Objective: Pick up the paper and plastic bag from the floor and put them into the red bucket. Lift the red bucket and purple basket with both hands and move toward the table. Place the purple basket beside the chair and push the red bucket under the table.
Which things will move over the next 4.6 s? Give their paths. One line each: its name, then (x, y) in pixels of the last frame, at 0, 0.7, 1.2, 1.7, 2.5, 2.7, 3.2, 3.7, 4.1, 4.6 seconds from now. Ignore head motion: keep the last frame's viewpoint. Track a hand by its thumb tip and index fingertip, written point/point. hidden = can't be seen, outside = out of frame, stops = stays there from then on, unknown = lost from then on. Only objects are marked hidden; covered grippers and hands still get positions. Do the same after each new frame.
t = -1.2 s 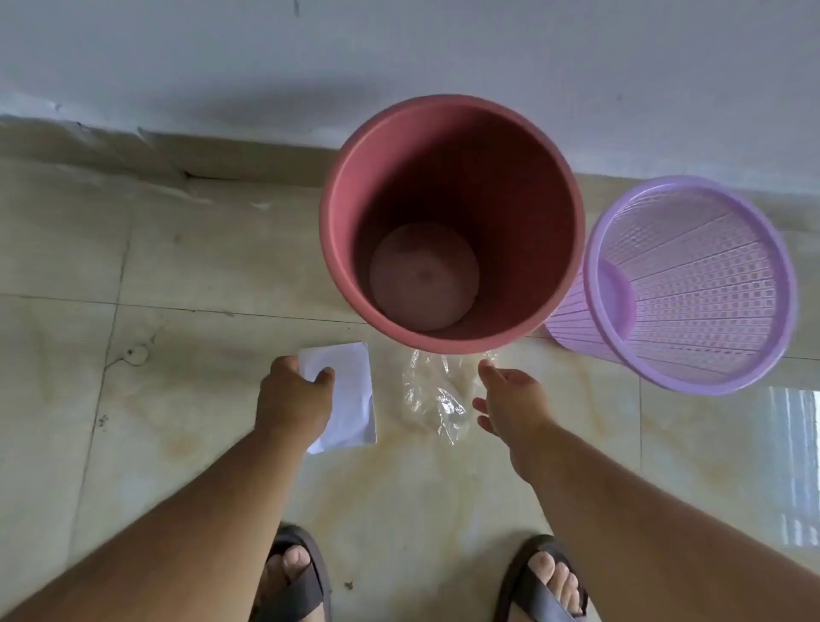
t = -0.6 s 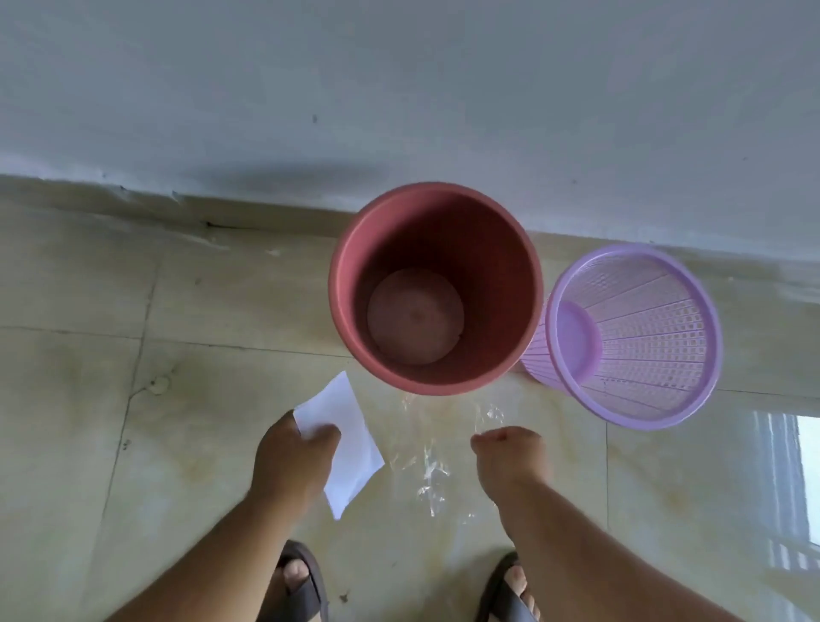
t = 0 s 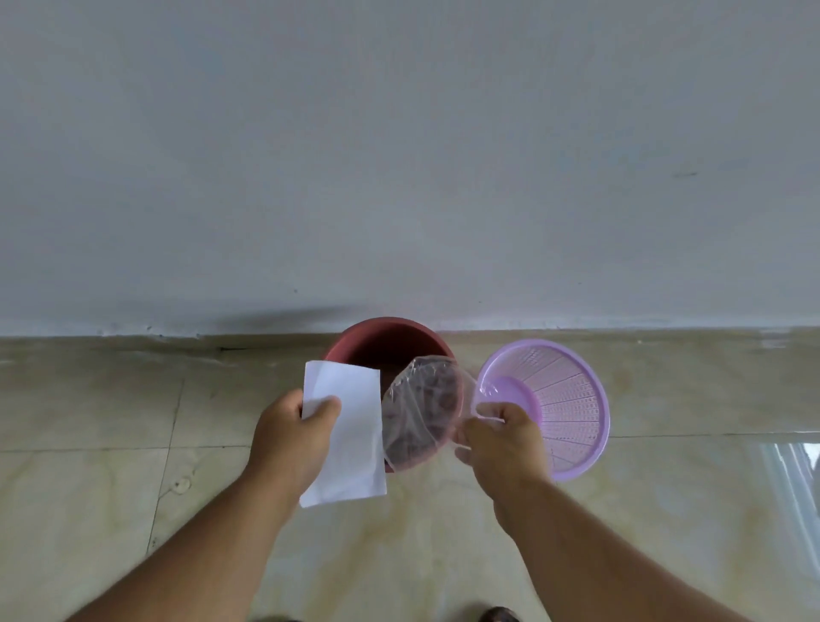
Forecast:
white sheet of paper: (343, 432) (395, 404) (397, 405) (483, 391) outside outside outside outside outside outside
clear plastic bag: (425, 410) (395, 402) (397, 397) (483, 383) outside outside outside outside outside outside
red plastic bucket: (391, 389) (391, 389) (382, 394) (458, 378) outside outside outside outside outside outside
purple mesh basket: (541, 408) (541, 408) (541, 408) (606, 446) outside outside outside outside outside outside
left hand: (333, 396)/(330, 416) (346, 417)/(315, 408) (348, 450)/(344, 433) (410, 410)/(411, 394) outside outside outside outside outside outside
right hand: (464, 430)/(470, 412) (507, 425)/(517, 427) (550, 461)/(558, 468) (636, 517)/(627, 511) outside outside outside outside outside outside

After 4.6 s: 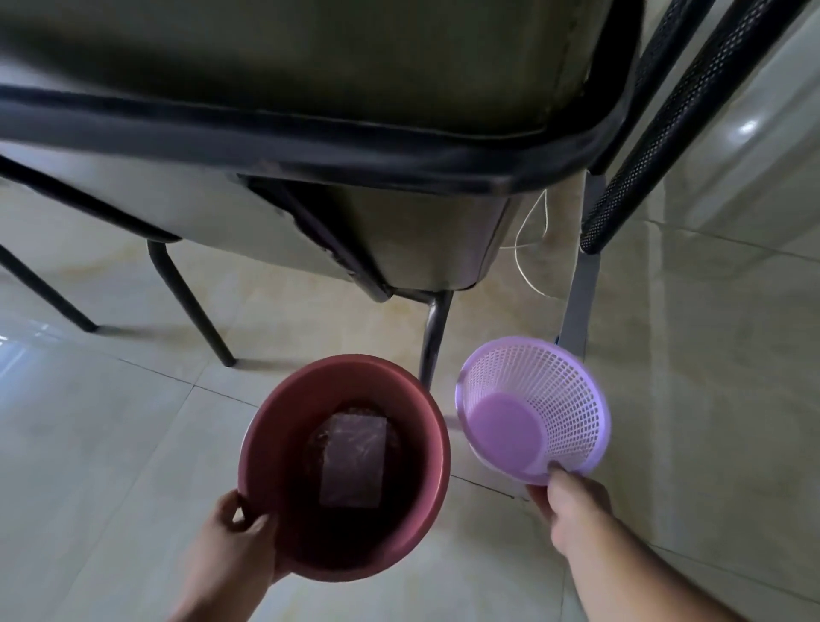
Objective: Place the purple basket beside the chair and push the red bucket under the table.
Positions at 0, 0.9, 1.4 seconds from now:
white sheet of paper: (352, 460) (95, 462) (5, 363)
clear plastic bag: (352, 449) (99, 445) (11, 351)
red plastic bucket: (345, 467) (100, 453) (15, 348)
purple mesh basket: (530, 412) (512, 407) (512, 407)
left hand: (276, 513)/(276, 504) outside outside
right hand: (544, 465)/(549, 462) (355, 444)/(350, 452) (150, 353)/(147, 367)

